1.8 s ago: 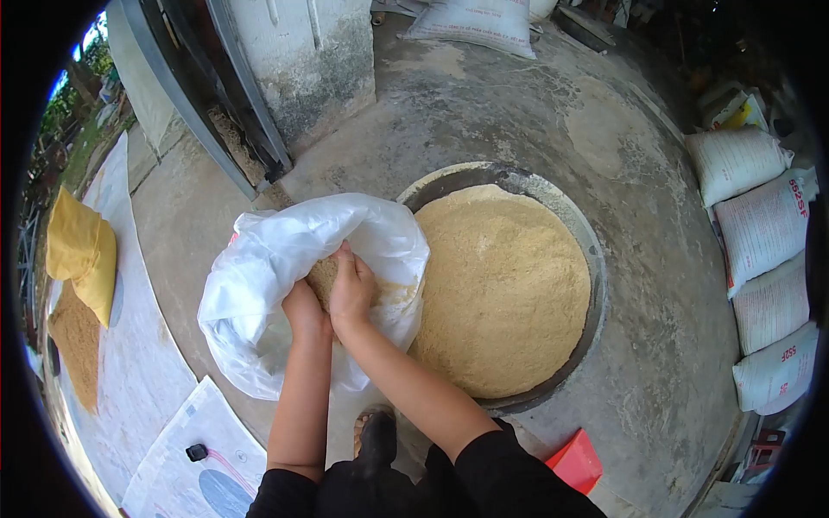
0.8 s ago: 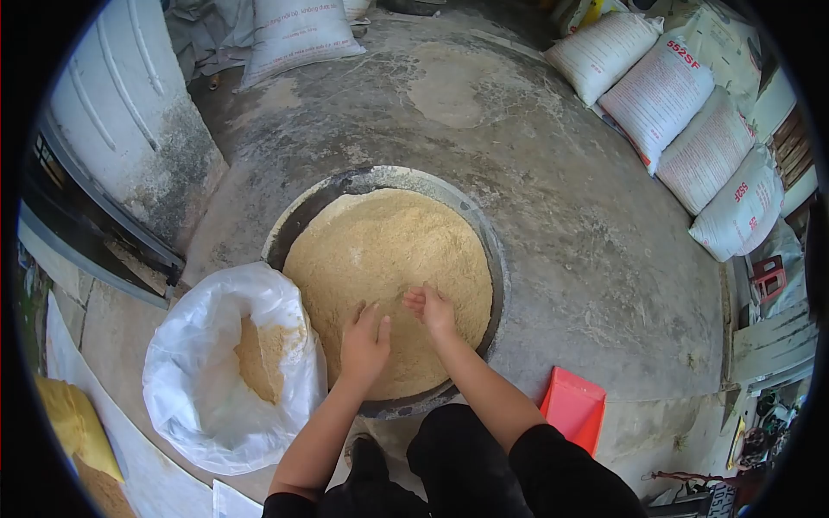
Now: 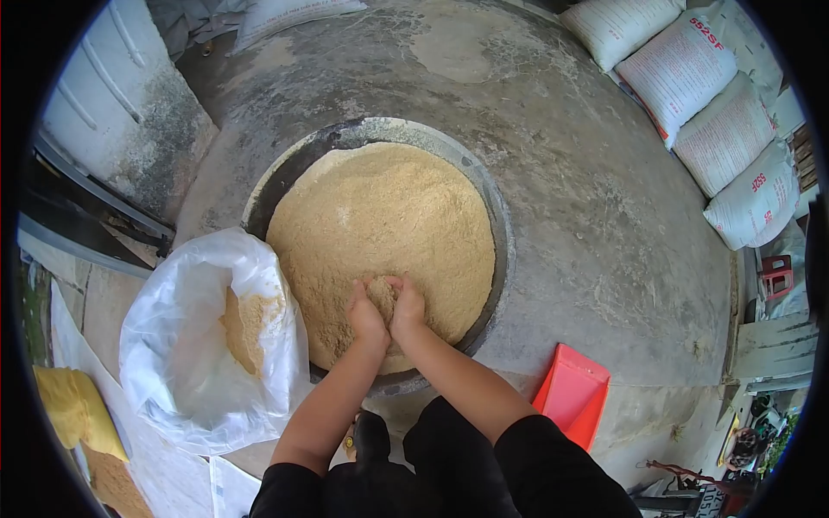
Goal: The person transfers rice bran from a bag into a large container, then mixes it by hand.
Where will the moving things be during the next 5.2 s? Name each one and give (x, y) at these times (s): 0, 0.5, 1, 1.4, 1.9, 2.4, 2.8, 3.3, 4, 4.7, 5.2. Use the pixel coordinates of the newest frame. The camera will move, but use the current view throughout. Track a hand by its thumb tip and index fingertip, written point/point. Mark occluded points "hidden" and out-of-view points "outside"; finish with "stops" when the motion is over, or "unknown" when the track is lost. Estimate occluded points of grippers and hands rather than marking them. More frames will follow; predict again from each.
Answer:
rice bran: (381, 297) (314, 295) (227, 335) (371, 251) (371, 251) (385, 301) (371, 296) (275, 289) (372, 253) (372, 253) (361, 217)
left hand: (355, 281)/(373, 276) (269, 288)/(292, 278) (195, 329)/(200, 319) (224, 320)/(229, 310) (371, 304)/(348, 287) (366, 294)/(342, 277) (340, 282)/(360, 281) (223, 286)/(242, 270) (220, 311)/(214, 296) (382, 257)/(356, 231) (357, 217)/(348, 200)
right hand: (407, 275)/(385, 279) (331, 263)/(309, 274) (203, 315)/(204, 326) (223, 311)/(223, 310) (419, 260)/(412, 267) (408, 271)/(398, 279) (399, 273)/(377, 276) (291, 252)/(264, 265) (248, 282)/(245, 287) (414, 227)/(410, 231) (359, 205)/(363, 196)

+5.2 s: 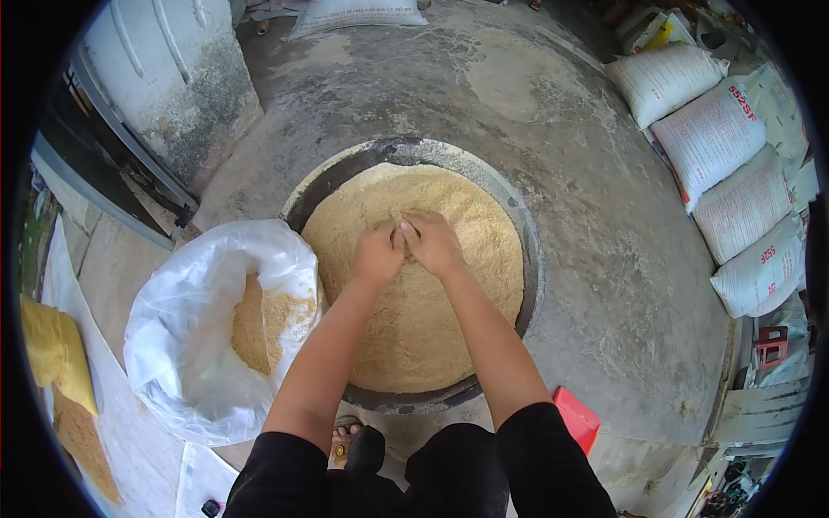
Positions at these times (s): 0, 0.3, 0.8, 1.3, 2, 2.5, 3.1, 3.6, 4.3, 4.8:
white plastic-lined sack: (223, 332) (223, 332) (223, 332) (223, 332) (223, 332) (223, 332) (223, 332) (223, 332) (227, 345) (209, 290)
rice bran: (404, 236) (413, 254) (395, 261) (304, 288) (408, 269) (408, 269) (405, 279) (343, 270) (414, 273) (414, 273)
left hand: (402, 235)/(395, 216) (381, 234)/(372, 222) (365, 241)/(376, 241) (227, 300)/(249, 293) (210, 327)/(220, 316) (372, 299)/(347, 269) (379, 272)/(374, 259) (274, 279)/(295, 268) (207, 321)/(207, 313) (197, 247)/(195, 246)
right hand: (407, 224)/(411, 216) (443, 215)/(442, 212) (421, 242)/(398, 242) (283, 269)/(264, 282) (221, 305)/(227, 310) (415, 247)/(406, 236) (412, 268)/(403, 261) (338, 260)/(312, 260) (225, 299)/(230, 285) (226, 223)/(237, 194)

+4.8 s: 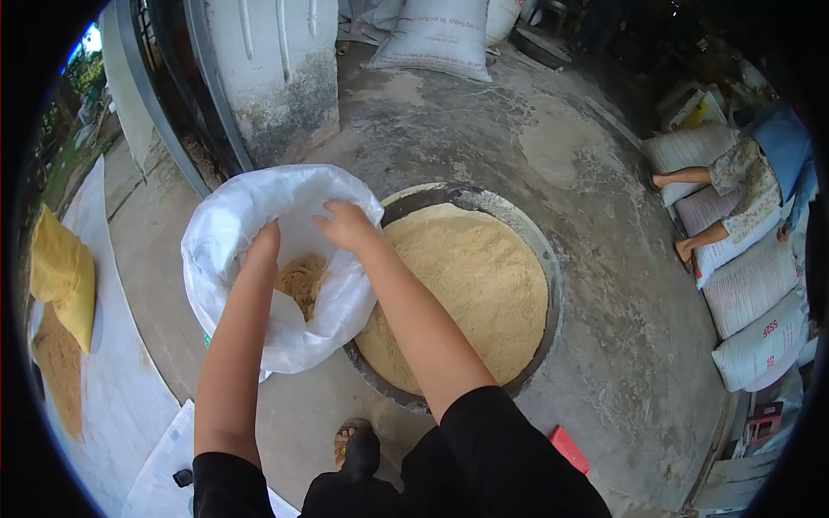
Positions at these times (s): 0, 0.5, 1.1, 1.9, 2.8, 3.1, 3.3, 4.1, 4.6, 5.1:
white plastic-lined sack: (281, 268) (291, 288) stops
rice bran: (460, 295) (460, 295) (461, 308) (400, 260) (462, 297) (456, 313) (455, 314) (303, 270) (467, 296) (451, 309)
left hand: (291, 226)/(280, 227) (435, 281)/(426, 256) (449, 292)/(440, 274) (367, 237)/(386, 244) (432, 294)/(421, 278) (444, 304)/(435, 284) (443, 301)/(444, 301) (286, 263)/(293, 257) (432, 294)/(418, 272) (445, 304)/(448, 308)
right hand: (318, 215)/(330, 196) (486, 273)/(485, 267) (478, 300)/(480, 296) (442, 242)/(421, 236) (501, 288)/(492, 284) (477, 303)/(471, 300) (474, 303)/(464, 302) (316, 246)/(308, 256) (459, 276)/(446, 277) (465, 310)/(458, 309)

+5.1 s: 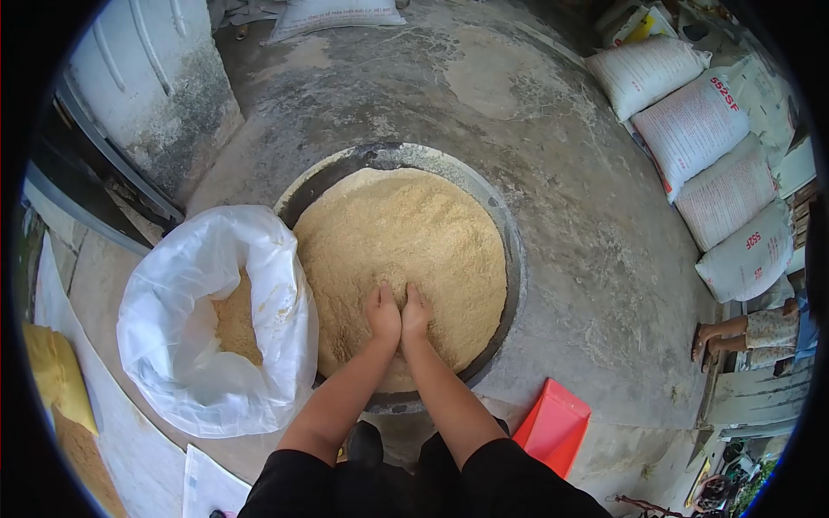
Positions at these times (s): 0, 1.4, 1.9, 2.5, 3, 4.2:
rice bran: (395, 287) (398, 284) (396, 290) (238, 303) (401, 284) (381, 250)
left hand: (386, 285)/(392, 287) (373, 283)/(356, 264) (379, 284)/(391, 291) (203, 296)/(225, 292) (284, 307)/(265, 290) (356, 232)/(372, 237)
right hand: (412, 284)/(405, 283) (426, 270)/(426, 263) (414, 281)/(405, 280) (263, 265)/(250, 269) (321, 246)/(322, 232) (408, 232)/(392, 233)

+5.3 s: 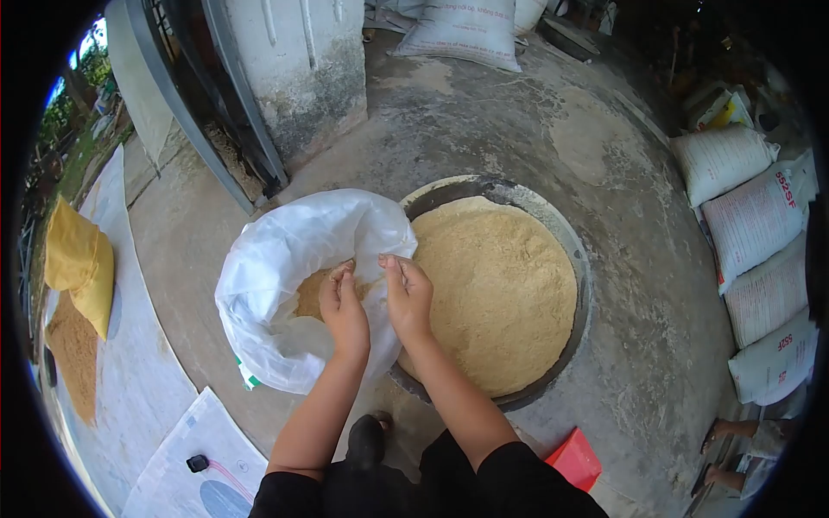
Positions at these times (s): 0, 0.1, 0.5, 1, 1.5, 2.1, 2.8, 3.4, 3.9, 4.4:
rice bran: (492, 295) (492, 295) (492, 295) (480, 286) (373, 269) (501, 293) (495, 298) (439, 272) (490, 297) (490, 297)
left hand: (348, 277)/(348, 267) (396, 285)/(395, 275) (468, 272)/(464, 258) (461, 264)/(472, 273) (343, 248)/(361, 249) (415, 286)/(414, 274) (495, 286)/(489, 276) (418, 239)/(437, 244) (335, 268)/(345, 264) (482, 282)/(480, 279)
right hand: (393, 259)/(385, 259) (448, 260)/(436, 258) (542, 287)/(540, 282) (511, 282)/(493, 274) (408, 248)/(384, 248) (476, 261)/(466, 257) (530, 296)/(519, 293) (488, 256)/(466, 251) (369, 261)/(360, 263) (546, 290)/(533, 291)

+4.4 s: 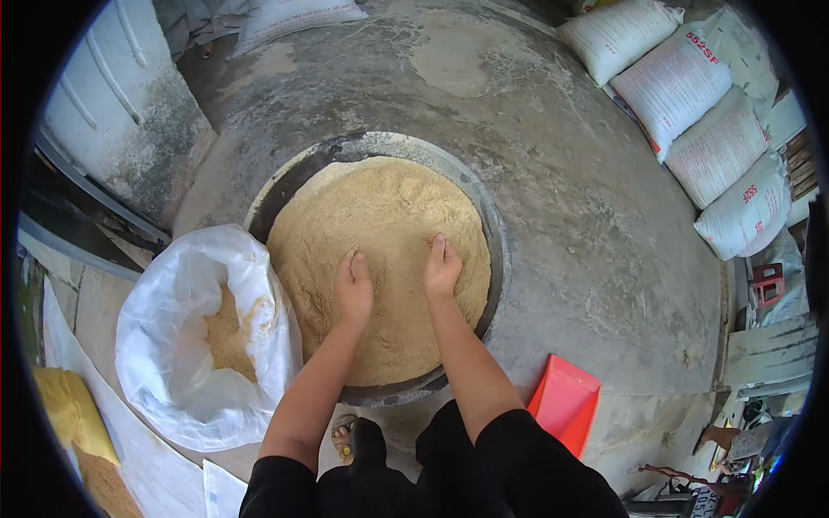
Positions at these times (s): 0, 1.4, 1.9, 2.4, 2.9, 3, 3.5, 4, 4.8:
rice bran: (389, 267) (389, 267) (389, 267) (394, 251) (248, 282) (216, 306) (369, 270) (384, 275) (208, 321)
left hand: (360, 257)/(361, 253) (208, 318)/(205, 305) (352, 247)/(343, 234) (372, 240)/(385, 241) (208, 279)/(225, 271) (185, 308)/(198, 297) (263, 300)/(282, 279) (368, 266)/(361, 254) (188, 313)/(200, 295)
right hand: (440, 234)/(429, 240) (248, 271)/(243, 275) (447, 232)/(435, 233) (419, 238)/(406, 235) (273, 247)/(258, 250) (230, 271)/(218, 282) (326, 246)/(315, 253) (408, 265)/(396, 267) (233, 277)/(222, 287)

